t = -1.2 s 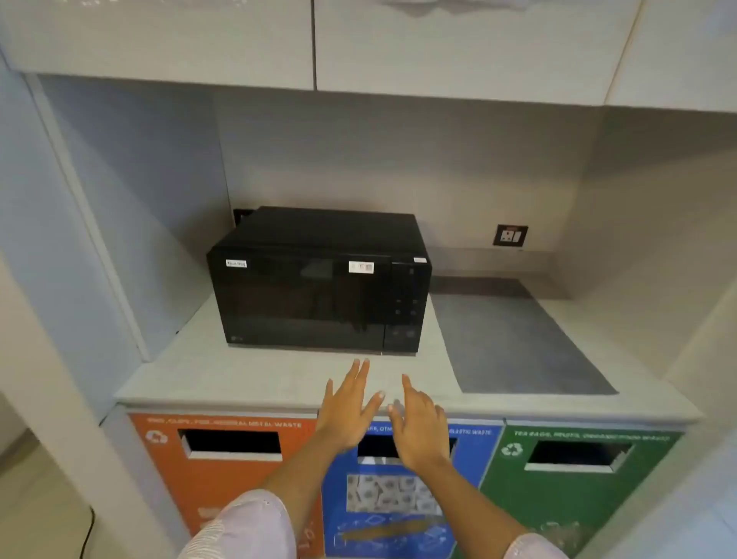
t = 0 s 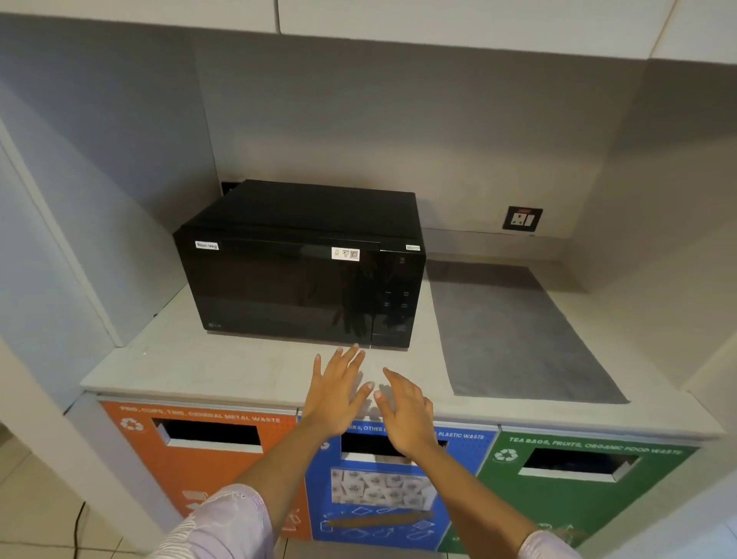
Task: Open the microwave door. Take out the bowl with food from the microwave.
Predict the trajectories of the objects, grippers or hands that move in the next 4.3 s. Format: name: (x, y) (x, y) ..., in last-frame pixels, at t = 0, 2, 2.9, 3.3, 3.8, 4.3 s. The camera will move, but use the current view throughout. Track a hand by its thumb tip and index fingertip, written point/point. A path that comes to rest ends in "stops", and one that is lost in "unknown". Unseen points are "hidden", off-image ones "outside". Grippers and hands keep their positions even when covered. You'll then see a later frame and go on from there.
black microwave door: (282, 293) (279, 294) (129, 387) (115, 369) (115, 360) (115, 360)
left hand: (370, 379)/(362, 348) (353, 268)/(358, 263) (192, 298)/(156, 249) (164, 303)/(146, 248) (212, 304)/(203, 283) (240, 271)/(253, 273)
right hand: (376, 389)/(383, 368) (382, 338)/(378, 341) (153, 345)/(167, 335) (120, 354)/(135, 336) (205, 337)/(211, 324) (307, 289)/(310, 281)

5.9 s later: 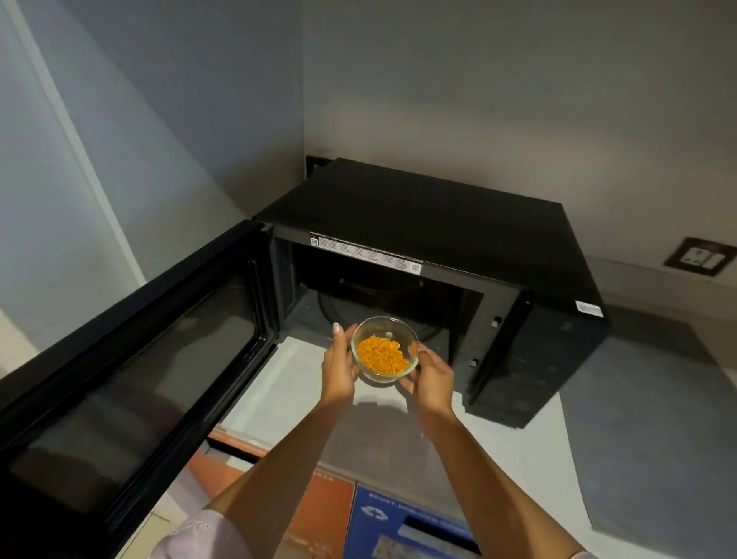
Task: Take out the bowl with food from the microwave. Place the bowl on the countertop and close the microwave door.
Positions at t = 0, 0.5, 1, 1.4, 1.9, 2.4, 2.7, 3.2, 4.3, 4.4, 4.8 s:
black microwave door: (132, 390) (132, 390) (132, 390) (132, 390) (132, 390) (132, 390) (132, 390) (132, 390) (135, 401) (197, 401) (328, 390)
glass bowl of orange food: (383, 350) (468, 437) (617, 487) (698, 457) (681, 415) stops
left hand: (340, 325)/(369, 326) (421, 400)/(458, 409) (573, 438)/(595, 449) (649, 402)/(682, 428) (656, 366)/(664, 390) (669, 381)/(642, 372) outside/(716, 369) (710, 267)/(690, 220) (283, 284)/(218, 237) (292, 285)/(221, 237) (346, 265)/(278, 235)
right hand: (413, 352)/(406, 344) (508, 447)/(496, 435) (674, 512)/(650, 495) outside/(733, 461) (719, 427)/(705, 418) outside outside (690, 223)/(677, 188) (390, 274)/(397, 237) (390, 272)/(396, 238) (390, 267)/(397, 238)

